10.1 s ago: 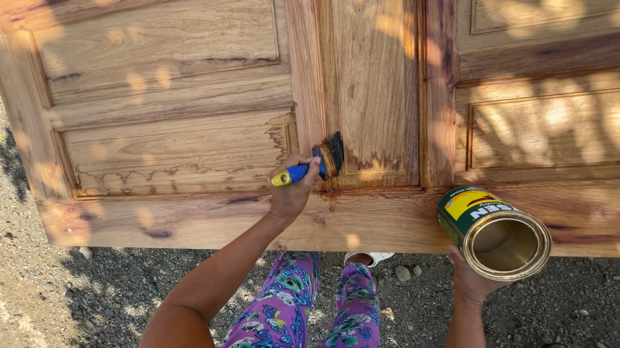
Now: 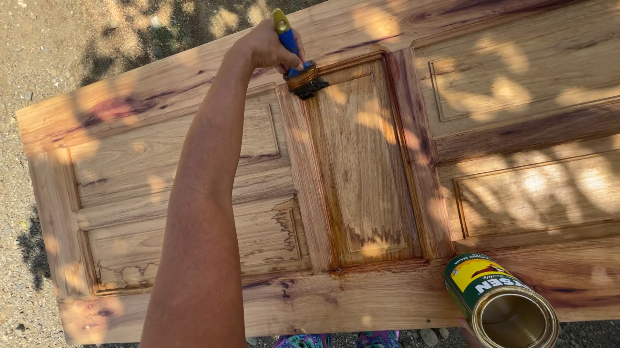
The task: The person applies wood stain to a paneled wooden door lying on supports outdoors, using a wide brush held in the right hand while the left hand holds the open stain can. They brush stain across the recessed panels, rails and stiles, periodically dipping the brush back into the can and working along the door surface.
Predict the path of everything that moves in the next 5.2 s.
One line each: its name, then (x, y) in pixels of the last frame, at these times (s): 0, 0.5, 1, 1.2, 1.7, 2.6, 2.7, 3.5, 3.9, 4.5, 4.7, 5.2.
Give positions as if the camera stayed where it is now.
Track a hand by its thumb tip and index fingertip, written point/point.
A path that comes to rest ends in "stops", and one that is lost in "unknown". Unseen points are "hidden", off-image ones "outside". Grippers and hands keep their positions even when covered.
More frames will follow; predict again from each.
paintbrush with blue and yellow handle: (294, 58) (364, 39) (401, 220) (407, 245) (426, 43) (401, 119) (398, 50) (399, 212) (389, 155) (346, 87) (360, 126) (343, 152)
open green and yellow stain can: hidden hidden (500, 317) (498, 310) (504, 313) (510, 315) (511, 314) (507, 302) stops
left hand: (304, 64)/(301, 54) (378, 42)/(372, 42) (404, 225)/(402, 228) (408, 245)/(405, 247) (413, 50)/(414, 43) (408, 107)/(403, 107) (401, 59)/(391, 54) (407, 202)/(400, 202) (397, 160)/(390, 161) (356, 91)/(349, 93) (365, 139)/(361, 141) (350, 157)/(346, 153)

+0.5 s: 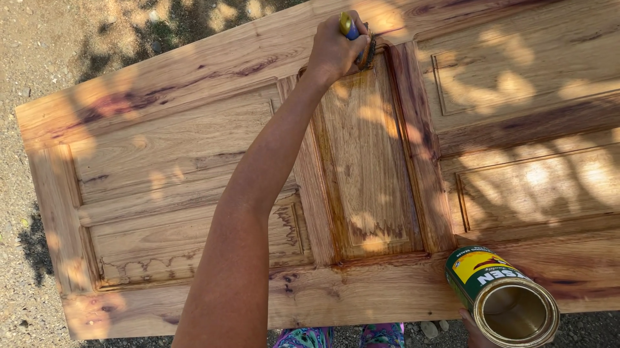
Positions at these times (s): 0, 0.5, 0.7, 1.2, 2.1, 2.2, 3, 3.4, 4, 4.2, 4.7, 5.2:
paintbrush with blue and yellow handle: (356, 39) (396, 218) (403, 243) (418, 42) (395, 118) (391, 49) (395, 210) (383, 154) (340, 87) (355, 126) (339, 152) (337, 160)
open green and yellow stain can: hidden (497, 312) (494, 306) (501, 308) (506, 310) (507, 309) (503, 297) (505, 294) (509, 298) (511, 301) (508, 298) (505, 293)
left hand: (370, 41)/(365, 41) (400, 223)/(398, 226) (404, 243)/(401, 245) (406, 48)/(407, 42) (402, 105)/(397, 105) (394, 57)/(384, 53) (402, 200)/(396, 200) (391, 159)/(385, 159) (350, 91)/(342, 93) (360, 138)/(356, 140) (345, 156)/(341, 152) (343, 168)/(340, 167)

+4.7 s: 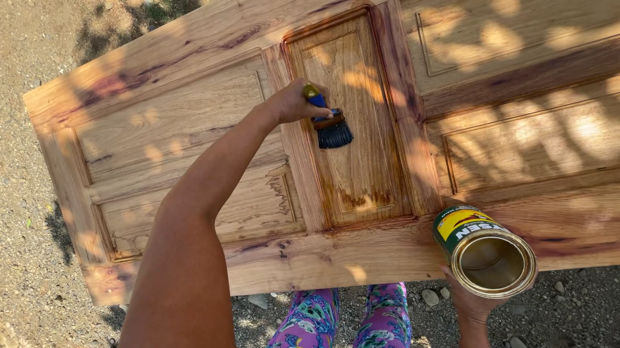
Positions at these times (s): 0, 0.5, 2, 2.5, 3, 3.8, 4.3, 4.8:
paintbrush with blue and yellow handle: (325, 115) (325, 125) (341, 42) (349, 187) (359, 174) (362, 260) (363, 258) (373, 255)
left hand: (331, 119)/(327, 116) (330, 132)/(327, 131) (346, 44)/(341, 44) (354, 192)/(353, 192) (363, 180)/(362, 178) (365, 270)/(365, 265) (362, 267)/(364, 261) (370, 263)/(371, 259)
right hand: (443, 268)/(513, 257) (465, 270)/(508, 258) (450, 269)/(510, 255) (444, 267)/(508, 260) (447, 270)/(515, 273) (444, 267)/(512, 262) (449, 276)/(527, 283) (447, 271)/(514, 264)

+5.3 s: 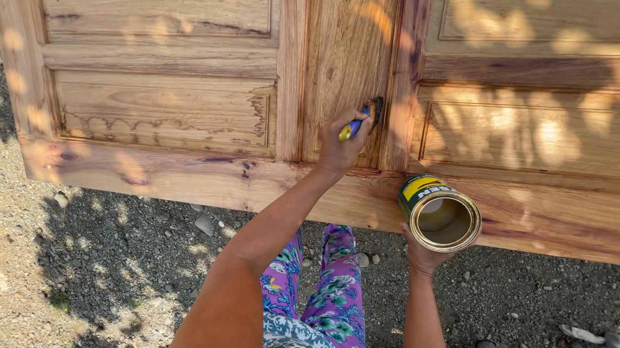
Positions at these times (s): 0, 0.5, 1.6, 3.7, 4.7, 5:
paintbrush with blue and yellow handle: (362, 119) (367, 118) (333, 185) outside (322, 114) (371, 191)
open green and yellow stain can: (439, 213) (439, 211) (441, 218) (450, 207) (437, 202) (435, 207)
left hand: (371, 129)/(369, 131) (376, 132)/(365, 132) (326, 192)/(333, 185) outside (320, 94)/(321, 106) (395, 190)/(383, 191)
right hand: (402, 226)/(471, 234) (401, 225)/(466, 224) (403, 226)/(468, 223) (408, 244)/(462, 244) (395, 210)/(476, 208) (391, 213)/(475, 207)

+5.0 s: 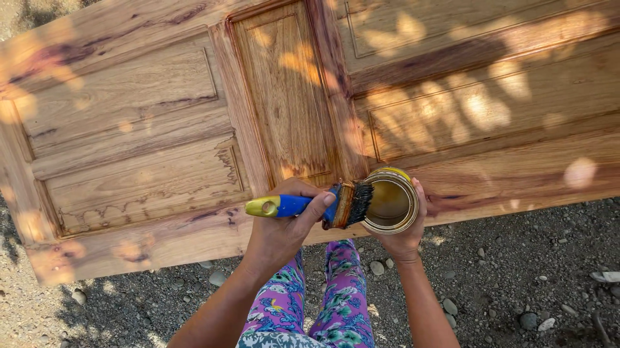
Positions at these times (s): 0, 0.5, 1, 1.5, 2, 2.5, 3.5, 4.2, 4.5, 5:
paintbrush with blue and yellow handle: (312, 206) (377, 214) (392, 210) (400, 199) (401, 209) (417, 208) (384, 217) (324, 243) (318, 243) (326, 239)
open green and yellow stain can: (388, 199) (402, 205) (418, 206) (426, 206) (423, 203) (422, 193) (398, 195) (328, 217) (322, 213) (322, 213)
left hand: (328, 199)/(323, 203) (393, 218)/(383, 216) (408, 216)/(398, 213) (416, 201)/(403, 198) (416, 213)/(406, 210) (430, 215)/(422, 212) (395, 222)/(390, 216) (335, 246)/(330, 243) (329, 245)/(326, 243) (336, 241)/(333, 238)
right hand: (358, 217)/(417, 189) (362, 214)/(415, 190) (374, 210)/(428, 190) (377, 212)/(437, 190) (383, 208)/(435, 188) (395, 205)/(444, 184) (372, 219)/(422, 184) (330, 247)/(362, 203) (378, 221)/(379, 191) (352, 164)/(359, 137)

